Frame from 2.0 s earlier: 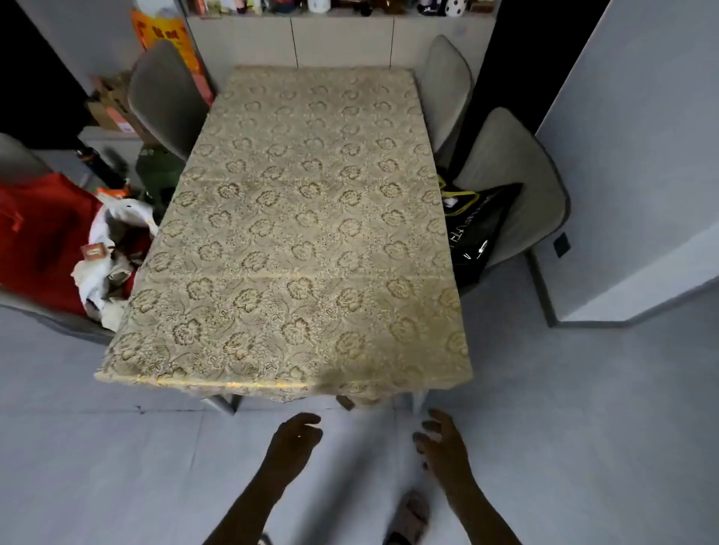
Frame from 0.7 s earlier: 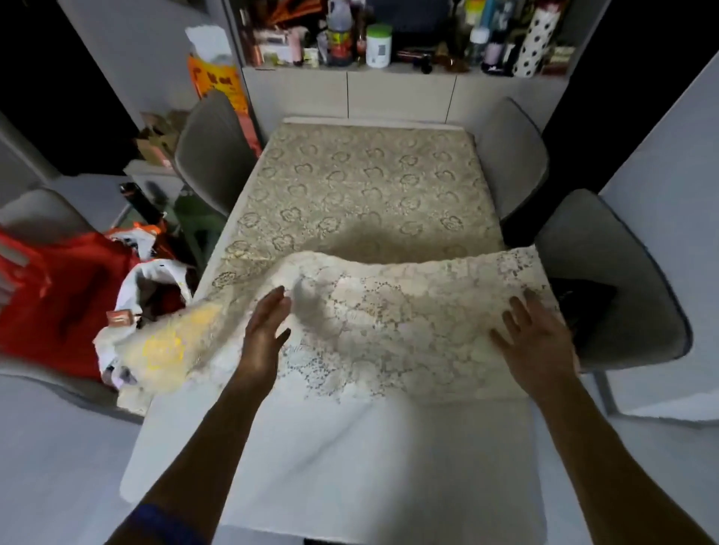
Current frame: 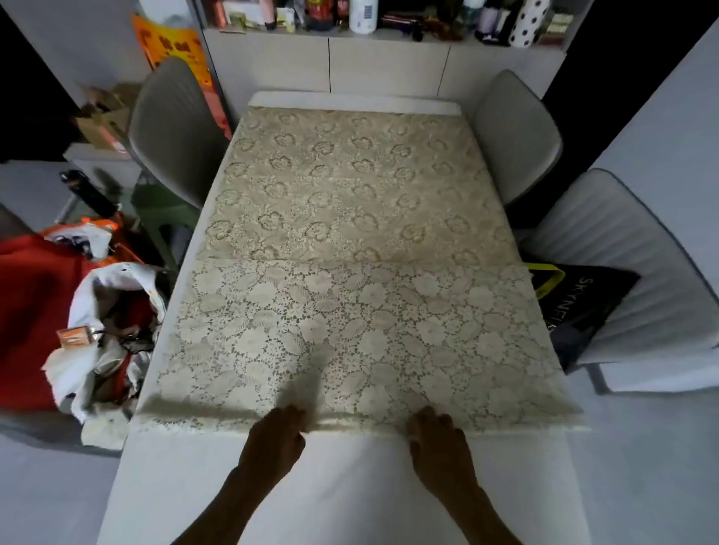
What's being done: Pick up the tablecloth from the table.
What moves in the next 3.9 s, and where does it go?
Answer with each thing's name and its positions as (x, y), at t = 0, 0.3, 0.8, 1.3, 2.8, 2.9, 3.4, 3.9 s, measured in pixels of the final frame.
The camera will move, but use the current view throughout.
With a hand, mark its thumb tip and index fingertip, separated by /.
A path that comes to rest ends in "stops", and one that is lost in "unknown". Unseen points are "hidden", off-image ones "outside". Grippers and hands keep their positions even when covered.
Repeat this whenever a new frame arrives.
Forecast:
cream and gold lace tablecloth: (357, 270) (360, 352) (349, 326) (347, 302) (383, 394) (381, 376) (358, 311) (355, 303)
left hand: (294, 457)/(301, 441) outside (290, 370)/(293, 350) (277, 365)/(277, 357) outside/(273, 500) (245, 482)/(249, 447) (230, 289)/(204, 274) (230, 259)/(235, 265)
right hand: (415, 433)/(416, 421) outside (401, 365)/(395, 340) (418, 371)/(414, 359) outside/(370, 509) (337, 525)/(339, 486) (262, 402)/(300, 364) (274, 392)/(303, 351)

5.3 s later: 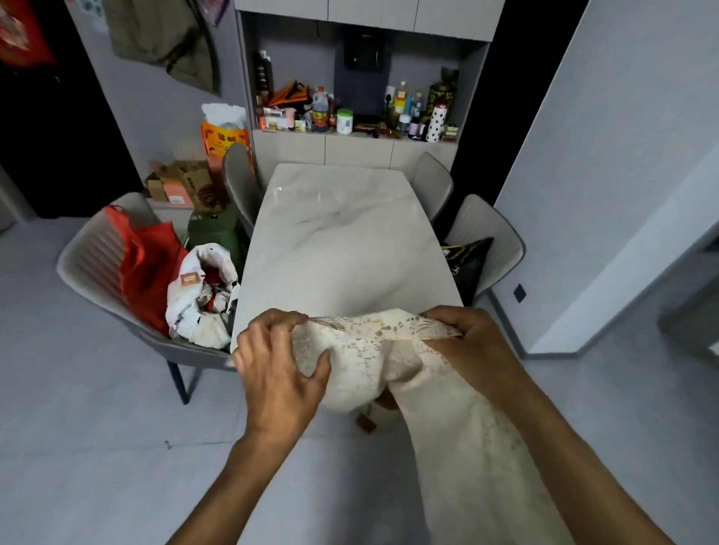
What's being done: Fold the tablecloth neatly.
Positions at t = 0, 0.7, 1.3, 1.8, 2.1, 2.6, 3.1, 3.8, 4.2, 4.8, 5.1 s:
cream and gold lace tablecloth: (433, 399) outside outside outside outside (500, 495) (449, 489) (393, 502) (398, 477) (392, 480) (385, 485)
left hand: (328, 355)/(305, 323) (456, 531)/(479, 519) (546, 495)/(561, 467) (537, 466)/(536, 483) (550, 447)/(549, 441) (440, 384)/(454, 378) (347, 344)/(346, 334) (331, 341)/(325, 333) (307, 351)/(303, 343) (279, 356)/(274, 352) (287, 348)/(290, 348)
right hand: (423, 338)/(413, 331) (564, 430)/(568, 468) (588, 454)/(616, 482) (603, 472)/(644, 495) (568, 488)/(562, 453) (539, 482)/(536, 472) (513, 516)/(501, 482) outside outside outside outside

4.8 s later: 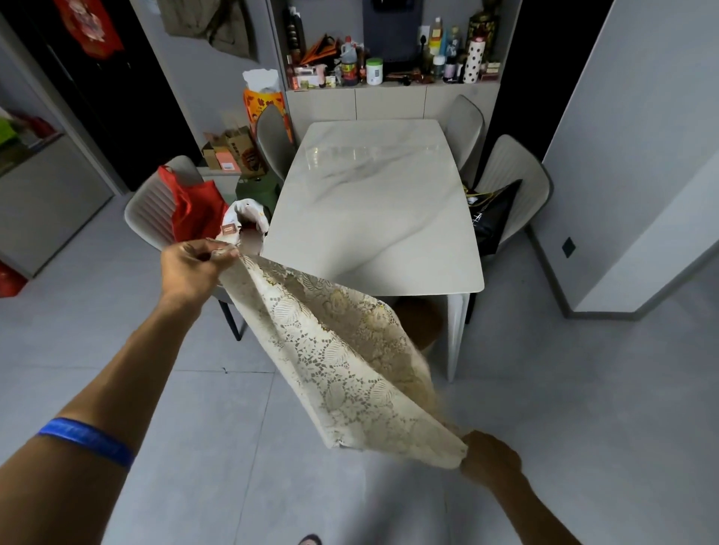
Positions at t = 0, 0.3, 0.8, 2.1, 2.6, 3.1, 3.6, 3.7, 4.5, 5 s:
cream and gold lace tablecloth: (343, 365) (331, 365) (323, 352) (346, 359) (348, 378) (424, 353) (418, 358) (410, 349) (425, 364) (358, 415)
left hand: (239, 253)/(235, 251) (242, 246)/(240, 243) (194, 229)/(189, 232) (170, 292)/(167, 297) (176, 364)/(171, 358) (461, 377)/(425, 348) (436, 380)/(425, 374) (446, 393)/(419, 373) (348, 363)/(341, 374) (405, 339)/(400, 338)
right hand: (464, 457)/(465, 451) (466, 454)/(465, 465) (476, 405)/(490, 416) (513, 352)/(519, 360) (459, 291)/(477, 296) (387, 278)/(379, 264) (462, 251)/(459, 241) (469, 252)/(467, 240) (540, 259)/(543, 254) (411, 342)/(403, 332)

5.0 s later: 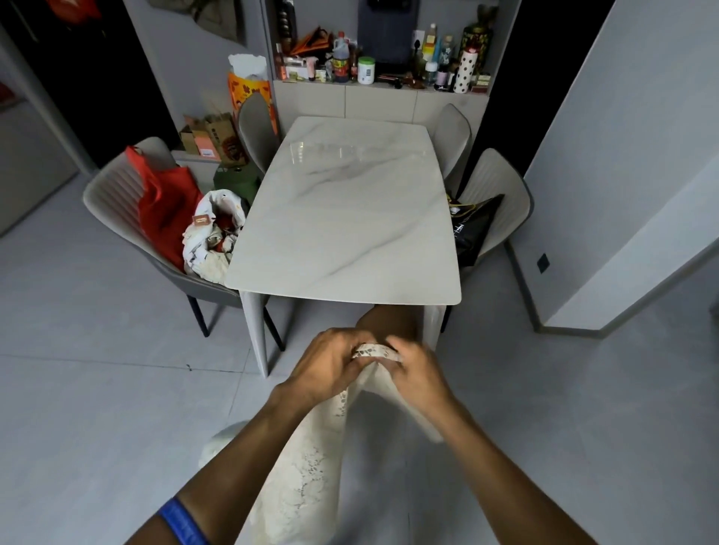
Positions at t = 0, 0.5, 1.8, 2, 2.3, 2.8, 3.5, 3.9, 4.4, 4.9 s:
cream and gold lace tablecloth: (320, 438) (341, 401) (319, 394) (311, 394) (352, 387) (368, 392) (323, 407) (347, 382) (367, 390) (357, 377)
left hand: (376, 358)/(371, 356) (295, 381)/(296, 372) (311, 343)/(309, 346) (319, 331)/(312, 334) (322, 416)/(330, 398) (292, 400)/(288, 423) (304, 367)/(296, 358) (256, 378)/(246, 383) (309, 427)/(316, 410) (309, 404)/(312, 385)
right hand: (382, 360)/(374, 349) (386, 336)/(363, 331) (364, 355)/(355, 338) (342, 326)/(345, 335) (365, 282)/(365, 301) (454, 260)/(444, 275) (360, 353)/(347, 351) (364, 312)/(346, 312) (409, 317)/(399, 303) (426, 318)/(420, 315)

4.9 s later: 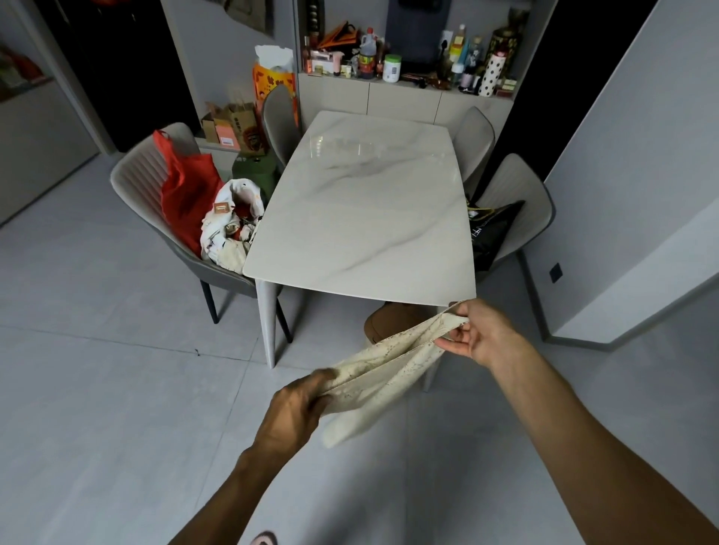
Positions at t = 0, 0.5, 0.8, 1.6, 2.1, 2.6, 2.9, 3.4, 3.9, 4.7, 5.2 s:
cream and gold lace tablecloth: (382, 371) (380, 390) (366, 401) (346, 319) (323, 293) (337, 305) (355, 300) (358, 312) (350, 278) (380, 142) (390, 104)
left hand: (332, 394)/(336, 376) (321, 366)/(321, 368) (314, 354)/(315, 353) (284, 263)/(278, 255) (229, 187)/(222, 176) (225, 241)/(228, 228) (248, 261)/(262, 268) (251, 260)/(259, 266) (281, 156)/(290, 164) (342, 4)/(340, 5) (337, 85)/(339, 81)
right hand: (453, 318)/(448, 314) (489, 349)/(488, 357) (487, 351)/(485, 360) (473, 280)/(471, 267) (443, 246)/(435, 237) (430, 245)/(426, 234) (444, 238)/(435, 240) (433, 217)/(419, 227) (452, 173)/(438, 186) (450, 1)/(444, 12) (440, 95)/(436, 91)

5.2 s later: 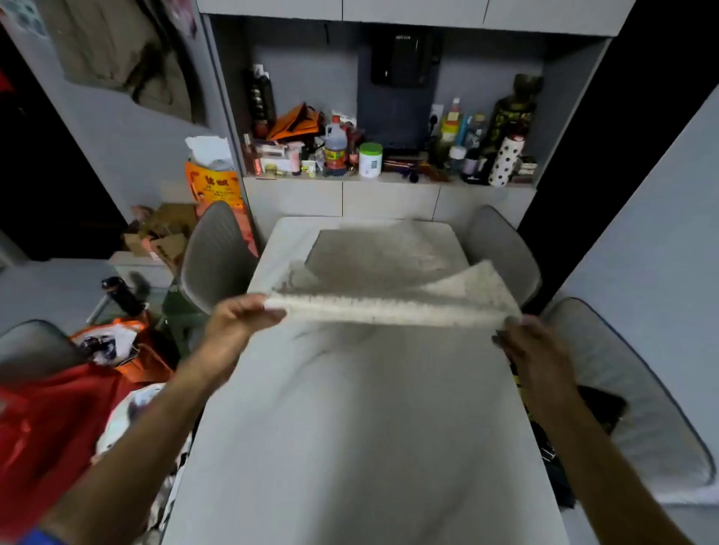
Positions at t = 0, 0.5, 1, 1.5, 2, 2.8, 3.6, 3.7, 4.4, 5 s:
cream and gold lace tablecloth: (388, 281) (373, 363) (371, 374) (370, 400) (369, 482) (367, 423) stops
left hand: (284, 318)/(286, 308) (295, 502)/(288, 481) (303, 460)/(302, 446) (281, 539)/(285, 533) outside (287, 492)/(276, 525) (295, 492)/(289, 495) (296, 492)/(289, 494) (315, 517)/(315, 483) (314, 517)/(311, 479)
right hand: (505, 325)/(500, 327) (440, 517)/(448, 495) (430, 494)/(434, 474) outside outside (440, 490)/(438, 494) (439, 465)/(445, 476) (438, 465)/(445, 476) (395, 524)/(407, 489) (413, 509)/(432, 476)

